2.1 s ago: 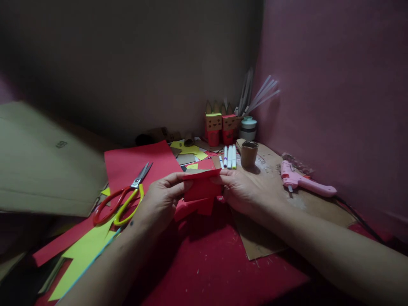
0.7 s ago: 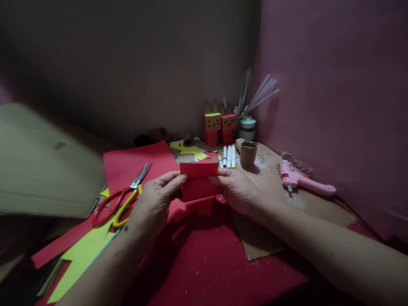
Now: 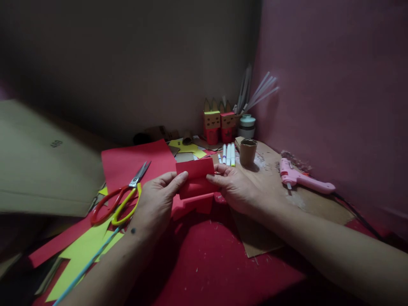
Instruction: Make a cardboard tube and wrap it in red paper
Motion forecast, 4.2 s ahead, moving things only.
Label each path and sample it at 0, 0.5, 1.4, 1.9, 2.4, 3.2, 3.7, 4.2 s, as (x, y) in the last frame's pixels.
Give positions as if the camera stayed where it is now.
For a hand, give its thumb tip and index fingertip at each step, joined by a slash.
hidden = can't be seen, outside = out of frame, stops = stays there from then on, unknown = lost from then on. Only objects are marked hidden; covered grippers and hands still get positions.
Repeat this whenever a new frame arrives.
left hand: (190, 171)/(196, 176) (190, 172)/(194, 182) (193, 174)/(191, 180) (192, 173)/(192, 174) (197, 176)/(194, 181) unknown
right hand: (204, 176)/(206, 172) (206, 174)/(214, 173) (207, 171)/(212, 173) (207, 171)/(213, 176) (209, 171)/(217, 176) (206, 179)/(207, 155) (206, 181)/(210, 157) (206, 180)/(203, 159)

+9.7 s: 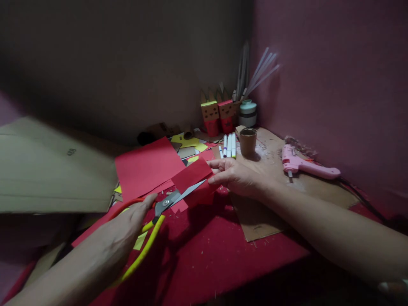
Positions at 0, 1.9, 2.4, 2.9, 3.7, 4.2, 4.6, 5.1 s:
cardboard tube with red paper wrap: (196, 183) (197, 194) (199, 195) (196, 186) (193, 177) (193, 183) (198, 178) (198, 182)
scissors with red and yellow handles: (150, 217) (160, 220) (156, 218) (125, 209) (128, 213) stops
left hand: (147, 228)/(161, 197) (154, 237)/(164, 205) (151, 226)/(160, 204) (130, 208)/(129, 209) (193, 181)/(193, 180) (197, 186)/(196, 188) (199, 190)/(198, 180) (195, 185)/(200, 192)
right hand: (210, 187)/(193, 171) (214, 195)/(196, 184) (212, 194)/(200, 181) (210, 186)/(199, 175) (205, 181)/(199, 170) (199, 185)/(198, 174) (202, 179)/(200, 171) (202, 181)/(202, 177)

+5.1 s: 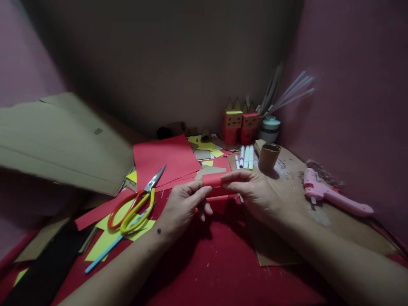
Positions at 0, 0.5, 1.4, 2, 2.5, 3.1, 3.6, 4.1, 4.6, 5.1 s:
cardboard tube with red paper wrap: (217, 184) (219, 184) (215, 185) (214, 186) (216, 187) (219, 193) (215, 191) (213, 188) (217, 190) (216, 191)
pink hot glue gun: (326, 192) (326, 192) (326, 192) (326, 192) (326, 192) (326, 192) (326, 192) (318, 185) (289, 197) (275, 195)
left hand: (213, 187)/(216, 196) (211, 184)/(214, 198) (205, 181)/(205, 197) (212, 189)/(207, 169) (218, 193)/(214, 175) (223, 196)/(224, 181) (217, 195)/(217, 179) (212, 190)/(215, 174) (216, 194)/(220, 176) (216, 194)/(220, 178)
right hand: (223, 185)/(224, 180) (222, 188)/(219, 167) (221, 187)/(216, 177) (225, 188)/(219, 175) (228, 193)/(218, 178) (225, 176)/(221, 183) (262, 171)/(254, 164) (330, 197)/(318, 181) (290, 211)/(265, 185) (274, 211)/(254, 181)

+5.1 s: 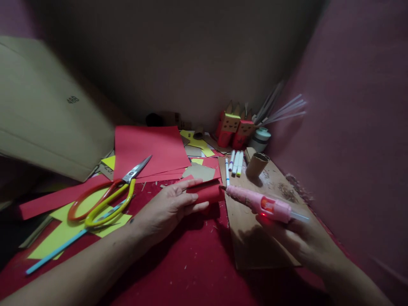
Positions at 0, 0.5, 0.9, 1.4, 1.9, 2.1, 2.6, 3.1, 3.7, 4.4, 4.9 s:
pink hot glue gun: (264, 205) (264, 203) (264, 204) (251, 206) (241, 210) (238, 211) (240, 212) (256, 209) (259, 208) (255, 209) (266, 207)
left hand: (206, 195)/(210, 180) (204, 196)/(207, 179) (204, 196)/(207, 180) (205, 201)/(214, 181) (208, 204)/(212, 182) (206, 205)/(210, 184) (207, 206)/(213, 184) (204, 206)/(214, 181) stops
right hand: (260, 219)/(245, 188) (258, 216)/(245, 187) (257, 217)/(243, 189) (248, 218)/(229, 195) (238, 223)/(221, 197) (236, 226)/(220, 200) (236, 227)/(220, 199) (249, 222)/(234, 198) (251, 222)/(239, 192) (248, 224)/(235, 194) (257, 218)/(245, 191)

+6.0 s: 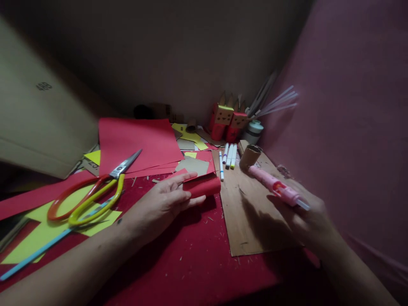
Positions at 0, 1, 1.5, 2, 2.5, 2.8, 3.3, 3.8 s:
cardboard tube with red paper wrap: (201, 185) (206, 189) (207, 193) (205, 198) (200, 189) (200, 187) (196, 188) (197, 185)
left hand: (198, 194)/(201, 174) (200, 194)/(207, 174) (201, 196)/(206, 181) (202, 188)/(203, 190) (201, 192)/(195, 189) (204, 195)/(198, 189) (203, 191)/(193, 175) (201, 189)/(188, 171)

